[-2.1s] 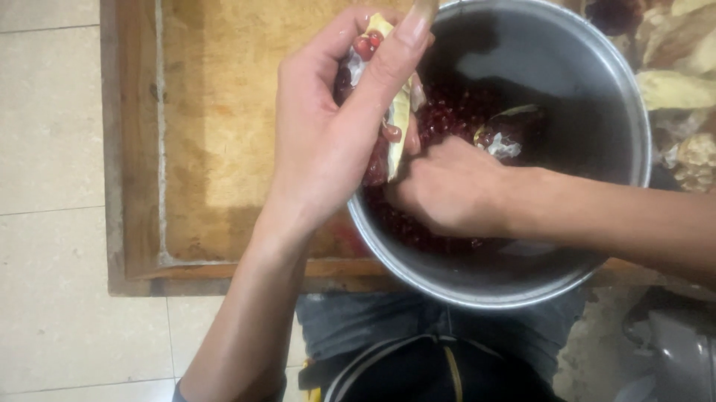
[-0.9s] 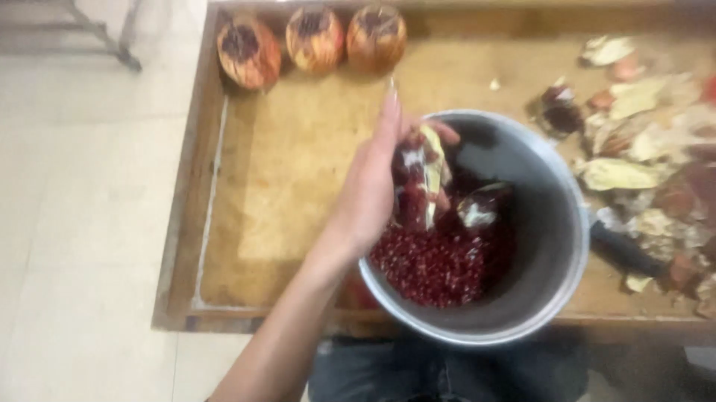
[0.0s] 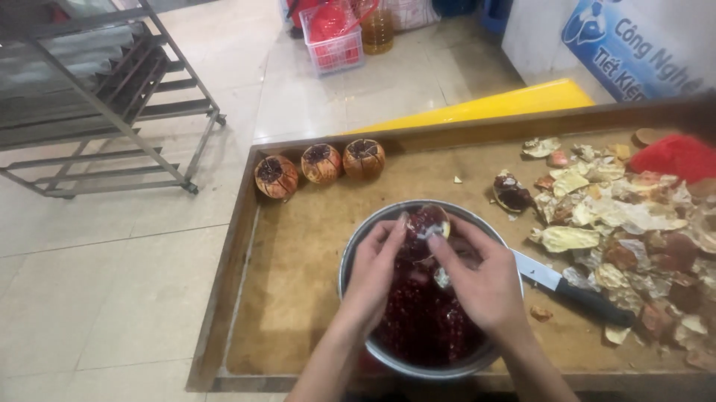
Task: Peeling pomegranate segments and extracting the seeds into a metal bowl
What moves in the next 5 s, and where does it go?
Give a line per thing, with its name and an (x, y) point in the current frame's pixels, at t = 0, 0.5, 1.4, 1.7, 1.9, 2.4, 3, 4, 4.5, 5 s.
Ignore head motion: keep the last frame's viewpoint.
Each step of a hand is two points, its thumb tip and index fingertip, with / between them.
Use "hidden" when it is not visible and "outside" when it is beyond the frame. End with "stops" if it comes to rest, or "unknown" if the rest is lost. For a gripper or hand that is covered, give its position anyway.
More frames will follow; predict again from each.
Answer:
pomegranate segment: (426, 228) (405, 238) (417, 251) (417, 242) (410, 243) (410, 248) (412, 250) (410, 261) (413, 269) (408, 268)
angular piece of pomegranate rind: hidden hidden hidden hidden hidden hidden (433, 265) (441, 233) (441, 235) (431, 225)
left hand: (400, 224)/(414, 230) (397, 208)/(399, 230) (407, 204)/(430, 222) (395, 207)/(405, 212) (396, 205)/(402, 214) (404, 204)/(409, 216) (412, 215)/(418, 229) (430, 244)/(435, 228) (431, 248)/(439, 234) (414, 236)/(419, 227)
right hand: (431, 245)/(436, 216) (415, 248)/(412, 231) (616, 228)/(609, 237) (423, 266)/(428, 224) (413, 270)/(420, 229) (414, 275)/(414, 238) (446, 265)/(437, 250) (462, 234)/(458, 217) (461, 240)/(459, 224) (436, 250)/(438, 230)

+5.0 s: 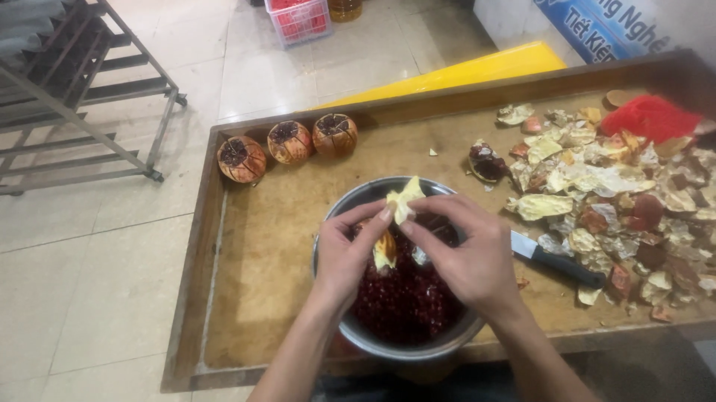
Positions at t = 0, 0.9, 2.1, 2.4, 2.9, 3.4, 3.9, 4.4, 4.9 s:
pomegranate segment: (383, 248) (377, 244) (387, 220) (380, 213) (375, 220) (383, 233) (360, 238) (359, 233) (352, 232)
long pale strip of pomegranate peel: hidden hidden hidden hidden (399, 214) (427, 215) (401, 212) (398, 211) (388, 206)
left hand: (386, 214)/(392, 204) (377, 210)/(378, 201) (361, 200)/(402, 230) (362, 181)/(376, 203) (358, 178)/(383, 206) (415, 229)/(421, 223) (390, 226)/(397, 219) (386, 226)/(390, 217) (376, 222)/(373, 204)
right hand: (410, 228)/(411, 206) (430, 217)/(426, 195) (395, 224)/(401, 201) (383, 229)/(390, 199) (412, 214)/(403, 212) (437, 215)/(430, 203) (412, 217)/(410, 203) (407, 222)/(401, 201) (412, 228)/(404, 214)

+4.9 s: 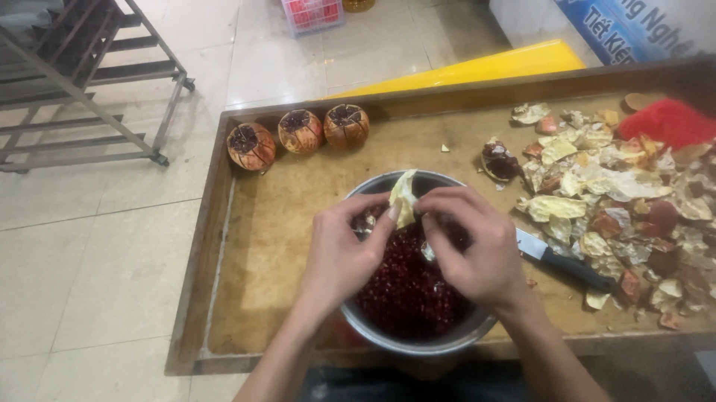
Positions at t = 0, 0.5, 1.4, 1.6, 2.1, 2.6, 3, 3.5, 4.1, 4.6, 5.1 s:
pomegranate segment: (367, 223) (392, 236) (396, 253) (398, 247) (412, 200) (410, 203) (416, 205) (417, 213) (407, 216) stops
long pale strip of pomegranate peel: (403, 199) (570, 183) (574, 209) stops
left hand: (392, 214)/(390, 196) (374, 194)/(400, 193) (382, 198)/(417, 246) (378, 189)/(414, 237) (405, 204)/(407, 184) (403, 207)/(403, 189) (407, 210)/(405, 190) (410, 216)/(410, 197) (393, 210)/(401, 202) (394, 209)/(402, 196) (388, 211)/(403, 206)
right hand: (429, 222)/(421, 207) (560, 197)/(569, 173) (425, 247)/(423, 243) (429, 253)/(424, 234) (416, 216)/(421, 187) (420, 207)/(420, 188) (419, 204)/(418, 180) (424, 205)/(417, 189) (416, 210)/(415, 198) (416, 212)/(408, 202) (420, 214)/(409, 208)

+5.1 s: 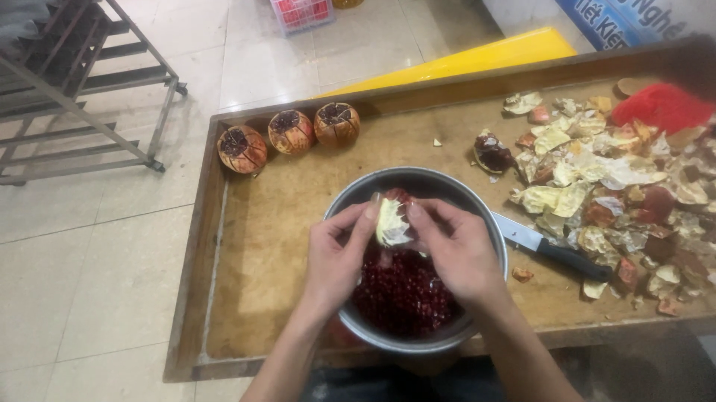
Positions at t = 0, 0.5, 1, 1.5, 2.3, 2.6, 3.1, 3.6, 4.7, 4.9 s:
pomegranate segment: (394, 220) (396, 235) (402, 227) (388, 207) (400, 218) (400, 222) (391, 218) stops
left hand: (376, 212)/(393, 205) (389, 227)/(393, 215) (382, 229)/(389, 201) (381, 210)/(384, 188) (381, 212)/(384, 193) (388, 218)/(393, 199) (375, 209)/(375, 184) (390, 240)/(391, 200) (380, 231)/(379, 205) (376, 229)/(375, 204)
right hand: (410, 213)/(400, 207) (406, 218)/(401, 208) (431, 205)/(406, 206) (400, 230)/(402, 193) (426, 205)/(407, 192) (407, 211)/(402, 196) (408, 218)/(402, 195) (402, 223)/(403, 201) (403, 227)/(399, 206) (411, 221)/(399, 200)

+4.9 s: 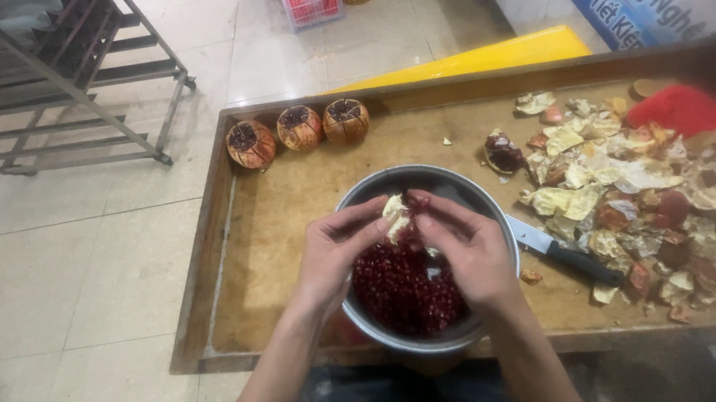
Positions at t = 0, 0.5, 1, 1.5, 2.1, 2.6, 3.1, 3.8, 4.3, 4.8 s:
pomegranate segment: (398, 219) (398, 226) (397, 224) (389, 227) (398, 206) (392, 210) (389, 210) (409, 205) (412, 212) (409, 215)
left hand: (386, 227)/(385, 202) (386, 233)/(392, 211) (379, 231)/(391, 211) (368, 232)/(384, 209) (382, 223)/(385, 191) (385, 222)/(386, 194) (373, 219)/(381, 195) (384, 210)/(400, 205) (403, 220)/(407, 204) (395, 208)/(401, 193)
right hand: (421, 220)/(410, 198) (418, 223)/(407, 219) (417, 220)/(406, 214) (430, 216)/(412, 218) (420, 220)/(415, 206) (415, 223)/(407, 212) (428, 221)/(415, 211) (426, 219)/(429, 194) (421, 219)/(424, 201) (419, 222)/(419, 206)

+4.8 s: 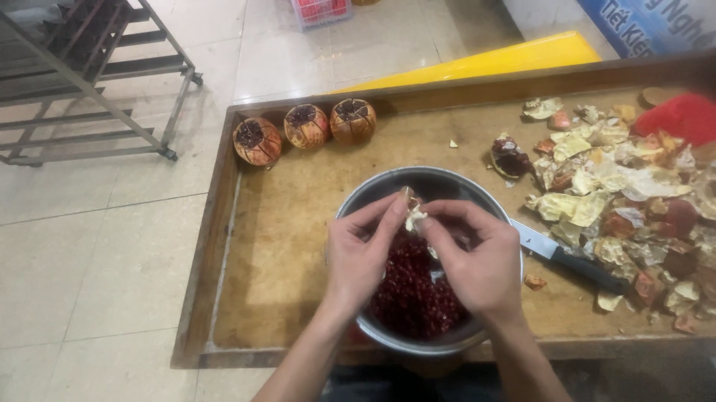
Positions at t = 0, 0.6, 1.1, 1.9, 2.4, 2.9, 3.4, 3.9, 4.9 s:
pomegranate segment: (415, 214) (415, 215) (426, 217) (403, 209) (425, 212) (631, 182) (553, 206) hidden hidden
left hand: (402, 206)/(408, 192) (408, 213)/(413, 199) (418, 220)/(420, 199) (397, 208)/(400, 192) (411, 198)/(417, 187) (413, 143)/(483, 163) (352, 177)/(413, 181) (573, 69)/(637, 91) (449, 140)/(452, 158)
right hand: (425, 221)/(426, 205) (427, 219)/(427, 203) (429, 222)/(429, 209) (418, 227)/(422, 214) (419, 232)/(428, 193) (620, 197)/(630, 179) (553, 219)/(564, 198) (696, 182)/(682, 178) (440, 265)/(433, 262)

